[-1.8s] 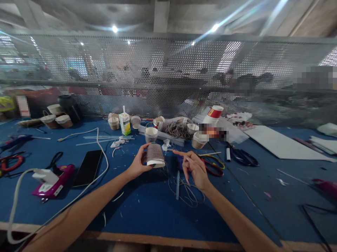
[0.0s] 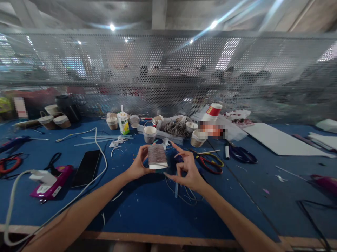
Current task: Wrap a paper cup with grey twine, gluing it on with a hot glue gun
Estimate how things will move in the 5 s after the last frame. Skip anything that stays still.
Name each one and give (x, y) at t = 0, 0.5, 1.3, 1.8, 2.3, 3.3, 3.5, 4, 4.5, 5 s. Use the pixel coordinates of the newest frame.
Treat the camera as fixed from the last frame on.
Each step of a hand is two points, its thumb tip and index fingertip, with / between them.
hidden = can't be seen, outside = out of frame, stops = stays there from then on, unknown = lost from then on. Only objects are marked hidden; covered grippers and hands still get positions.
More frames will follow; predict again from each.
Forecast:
twine-wrapped paper cup: (157, 157) (160, 160) (157, 157) (149, 149) stops
blue hot glue gun: (181, 167) (181, 167) (186, 163) (190, 155) (187, 161) (179, 164) (181, 163) (183, 162) (186, 160) (184, 163)
left hand: (170, 172)/(164, 148) (172, 176)/(169, 149) (169, 169)/(165, 146) (164, 159)/(155, 141) (164, 162)/(160, 142) (166, 163)/(160, 143) (167, 163)/(160, 143) (166, 162)/(158, 142) stops
right hand: (182, 174)/(191, 159) (179, 170)/(190, 160) (200, 170)/(197, 156) (198, 159)/(199, 156) (190, 166)/(195, 171) (184, 172)/(189, 173) (186, 170)/(192, 173) (191, 171)/(193, 173) (190, 168)/(196, 173) (191, 172)/(199, 163)

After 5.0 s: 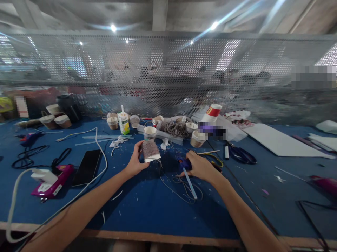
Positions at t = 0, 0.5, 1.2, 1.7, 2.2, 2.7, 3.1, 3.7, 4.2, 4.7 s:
twine-wrapped paper cup: (151, 150) (151, 152) (153, 155) (153, 155) (155, 154) (156, 156) (155, 155) (156, 156) (157, 158) (161, 161)
left hand: (164, 161)/(157, 142) (164, 160)/(158, 143) (165, 163)/(161, 144) (165, 164)/(162, 144) (166, 166)/(163, 145) (165, 167)/(163, 146) (168, 167)/(163, 146) (168, 168)/(162, 147) (168, 173)/(164, 149) (172, 179)/(167, 147)
right hand: (191, 172)/(199, 163) (184, 165)/(189, 163) (186, 159)/(195, 159) (195, 155)/(197, 163) (186, 163)/(188, 173) (188, 161)/(190, 171) (185, 163)/(188, 174) (191, 160)/(192, 172) (190, 162)/(192, 154) (179, 173)/(182, 152)

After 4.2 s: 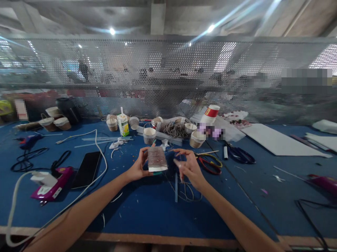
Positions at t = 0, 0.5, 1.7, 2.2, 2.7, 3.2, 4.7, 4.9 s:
twine-wrapped paper cup: (157, 159) (161, 163) (151, 151) (151, 151) (152, 153) (152, 153) (151, 151) (150, 151)
blue hot glue gun: (180, 163) (180, 163) (182, 163) (184, 149) (183, 160) (180, 161) (184, 159) (184, 158)
left hand: (168, 174)/(163, 150) (172, 180)/(167, 148) (164, 161)/(155, 143) (164, 161)/(156, 142) (163, 162)/(157, 144) (164, 163)/(159, 144) (164, 160)/(155, 143) (164, 160)/(155, 143)
right hand: (189, 163)/(192, 155) (179, 174)/(181, 153) (199, 167)/(198, 163) (195, 154)/(190, 158) (186, 167)/(191, 170) (184, 170)/(189, 172) (191, 168)/(194, 168) (190, 164)/(194, 166)

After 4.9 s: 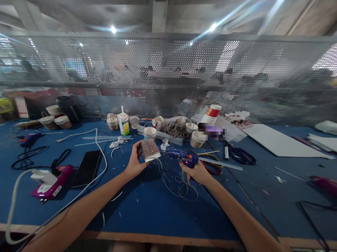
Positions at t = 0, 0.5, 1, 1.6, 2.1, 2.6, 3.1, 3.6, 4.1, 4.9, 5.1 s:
twine-wrapped paper cup: (151, 150) (151, 149) (151, 150) (152, 155) (151, 157) (152, 155) stops
left hand: (164, 159)/(155, 142) (162, 160)/(155, 141) (163, 159)/(155, 141) (161, 164)/(160, 144) (159, 163)/(160, 144) (162, 166)/(160, 142) (166, 166)/(162, 145) stops
right hand: (190, 164)/(195, 166) (195, 168)/(196, 153) (185, 175)/(196, 172) (193, 155)/(204, 160) (192, 163)/(204, 167) (200, 156)/(206, 163) (185, 176)/(186, 182) (186, 166)/(178, 169) (191, 165)/(193, 179) (191, 170)/(190, 182) (191, 165)/(192, 179)

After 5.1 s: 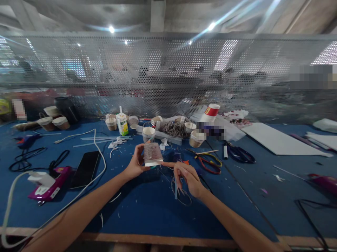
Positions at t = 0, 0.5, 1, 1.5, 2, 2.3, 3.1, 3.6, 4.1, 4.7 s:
twine-wrapped paper cup: (153, 154) (153, 154) (155, 155) (155, 156) (160, 164) (163, 165) (160, 161) (138, 143) (151, 151) (152, 153)
blue hot glue gun: (181, 160) (181, 160) (181, 160) (181, 160) (181, 160) (181, 160) (181, 160) (180, 164) (191, 151) (179, 165)
left hand: (166, 167)/(159, 146) (165, 166)/(159, 146) (167, 166)/(161, 146) (167, 169)/(161, 148) (171, 182)/(169, 154) (170, 175)/(169, 152) (166, 170)/(168, 148) (156, 153)/(141, 140) (161, 160)/(156, 142) (164, 161)/(159, 142)
right hand: (190, 164)/(191, 179) (199, 156)/(197, 166) (187, 167)/(182, 177) (200, 161)/(195, 164) (175, 178)/(180, 151) (176, 175)/(178, 151) (180, 181)/(182, 149) (200, 173)/(197, 164) (195, 157)/(197, 158) (185, 169)/(191, 172)

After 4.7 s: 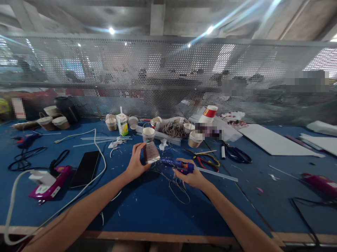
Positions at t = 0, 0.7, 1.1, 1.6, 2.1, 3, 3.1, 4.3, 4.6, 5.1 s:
twine-wrapped paper cup: (152, 153) (153, 153) (153, 152) (152, 151) (151, 151) (151, 150) (151, 150) (156, 156) stops
right hand: (184, 168)/(190, 172) (185, 170)/(191, 173) (186, 170)/(194, 172) (189, 168)/(195, 171) (190, 168)/(197, 171) (194, 172)/(196, 156) (193, 166)/(195, 152) (187, 160)/(196, 162) (184, 166)/(193, 166) (191, 159)/(194, 162)

